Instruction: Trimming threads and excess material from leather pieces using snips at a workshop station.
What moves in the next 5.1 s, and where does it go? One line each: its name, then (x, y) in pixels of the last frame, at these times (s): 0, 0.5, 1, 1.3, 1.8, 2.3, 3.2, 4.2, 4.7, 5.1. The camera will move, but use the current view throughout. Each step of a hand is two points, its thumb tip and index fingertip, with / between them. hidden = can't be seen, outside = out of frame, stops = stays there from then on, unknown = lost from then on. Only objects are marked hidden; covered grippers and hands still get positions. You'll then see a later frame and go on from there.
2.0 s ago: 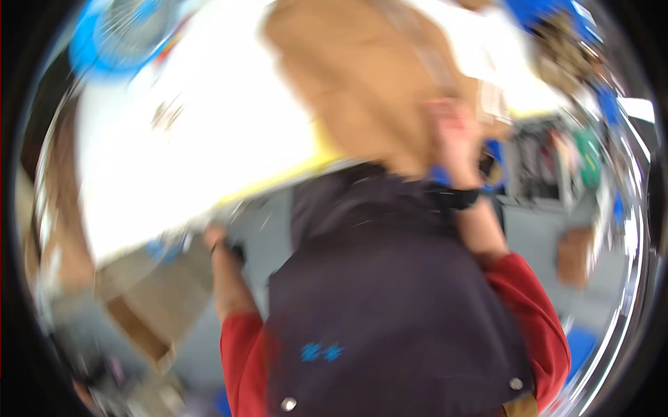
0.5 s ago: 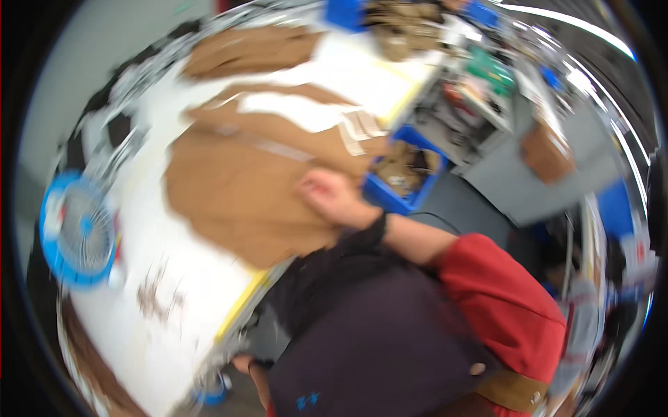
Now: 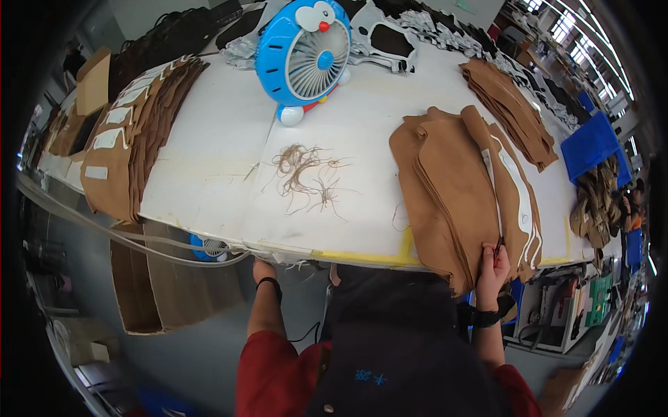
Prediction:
red-handled thread snips: (498, 248) (497, 251) (493, 256) (491, 257) (490, 261) (507, 249) (481, 252) (527, 260) hidden hidden
left hand: (268, 261)/(263, 258) (272, 282)/(272, 286) (398, 268)/(399, 231) (336, 219)/(317, 183) (352, 226)/(351, 194) (438, 251)/(443, 241) (435, 244)/(442, 240) (408, 235)/(400, 227) (348, 230)/(347, 208) (361, 238)/(364, 214)
right hand: (488, 248)/(483, 248) (486, 251)/(482, 249) (482, 253)/(478, 250) (482, 253)/(478, 251) (481, 257)/(477, 255) (492, 251)/(485, 250) (480, 249)/(472, 247) (526, 259)/(515, 254) (601, 364)/(603, 366) (602, 355)/(599, 361)

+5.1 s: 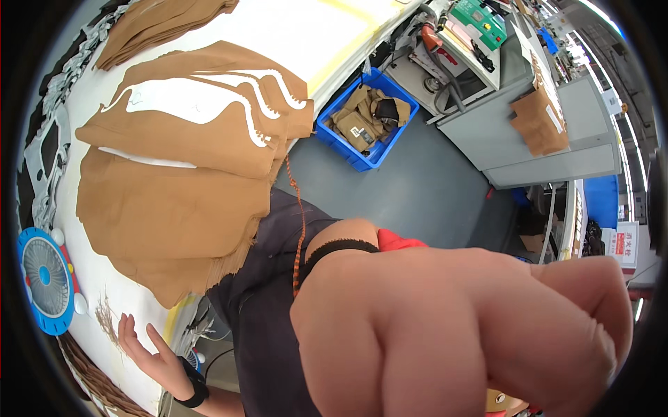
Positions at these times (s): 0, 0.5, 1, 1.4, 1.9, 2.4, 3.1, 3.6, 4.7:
red-handled thread snips: hidden hidden (224, 187) (227, 171) (225, 172) (225, 172) (204, 195) (196, 186) (204, 177)
left hand: (144, 328)/(127, 317) (138, 320)/(134, 314) (166, 278)/(157, 272) (185, 266)/(178, 257) (193, 213)/(185, 198) (186, 199)/(180, 198) (175, 227)/(163, 216) (187, 214)/(182, 209) (182, 211)/(177, 204)
right hand: (567, 304)/(547, 360) (545, 275)/(533, 365) (209, 200)/(210, 203) (212, 186)/(212, 182) (215, 188)/(211, 180) (215, 187)/(211, 183) (203, 205)/(204, 195) (190, 198)/(196, 196) (208, 182)/(208, 185)

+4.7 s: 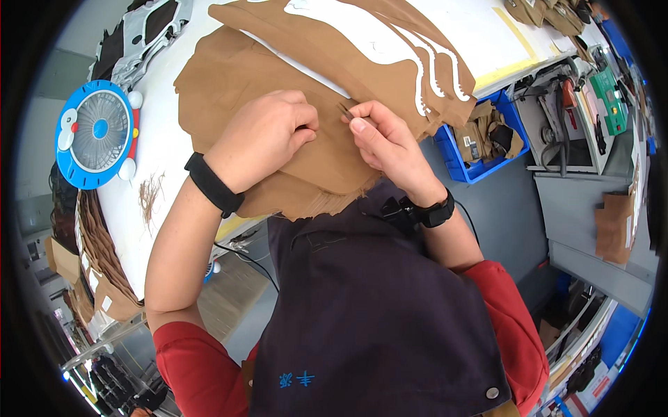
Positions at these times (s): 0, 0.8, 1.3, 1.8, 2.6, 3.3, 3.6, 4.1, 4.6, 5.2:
left hand: (307, 134)/(306, 125) (306, 135)/(302, 133) (312, 144)/(313, 141) (306, 134)/(302, 132) (305, 137)/(311, 131) (300, 134)/(296, 131) (299, 138)/(300, 135) (303, 136)/(306, 131) stops
right hand: (353, 121)/(347, 123) (351, 121)/(347, 123) (355, 115)/(349, 118) (358, 113)/(349, 116) (358, 112)/(352, 115) (346, 119)/(344, 120) (336, 122)/(336, 118) (341, 115)/(335, 115) stops

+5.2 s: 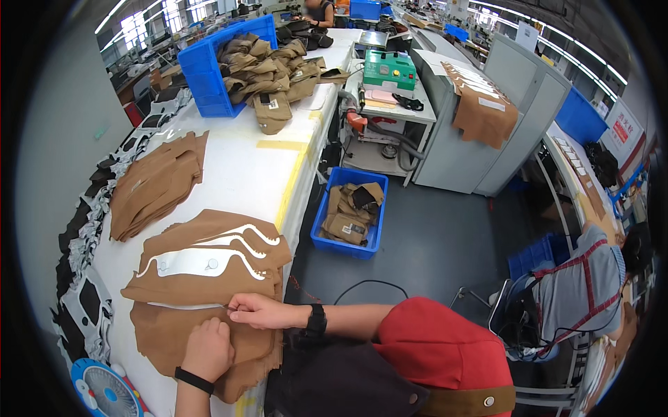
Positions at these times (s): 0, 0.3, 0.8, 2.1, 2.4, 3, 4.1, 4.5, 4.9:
red-handled thread snips: (231, 309) (231, 308) (230, 307) (237, 296) (235, 295) (235, 294) (234, 310) (234, 318) (230, 313)
left hand: (226, 344)/(223, 339) (225, 342)/(222, 340) (226, 341)/(224, 335) (221, 334)/(221, 331) (226, 331)/(224, 332) (223, 331)/(223, 327) (230, 358)/(224, 344) (230, 357)/(224, 343) (224, 352)/(220, 338)
right hand: (231, 316)/(230, 317) (231, 315)/(230, 316) (231, 314)/(229, 315) (240, 303)/(238, 305) (239, 303)/(237, 304) (238, 302)/(235, 303) (226, 320)/(231, 315) (231, 327)/(233, 322) (226, 322)/(233, 319)

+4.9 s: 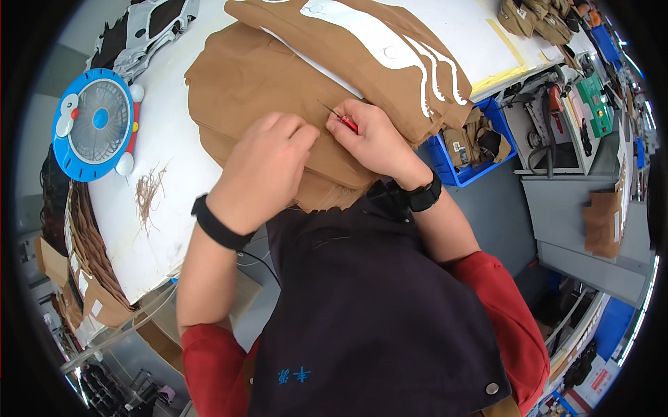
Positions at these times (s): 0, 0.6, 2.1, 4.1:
red-handled thread snips: (342, 119) (336, 122) (372, 97) (365, 108)
left hand: (298, 153)/(310, 135) (300, 129)/(296, 126) (294, 135)/(292, 127) (328, 131)/(323, 126)
right hand: (329, 124)/(336, 126) (328, 136)/(335, 133) (354, 99)/(353, 109) (365, 124)/(356, 117)

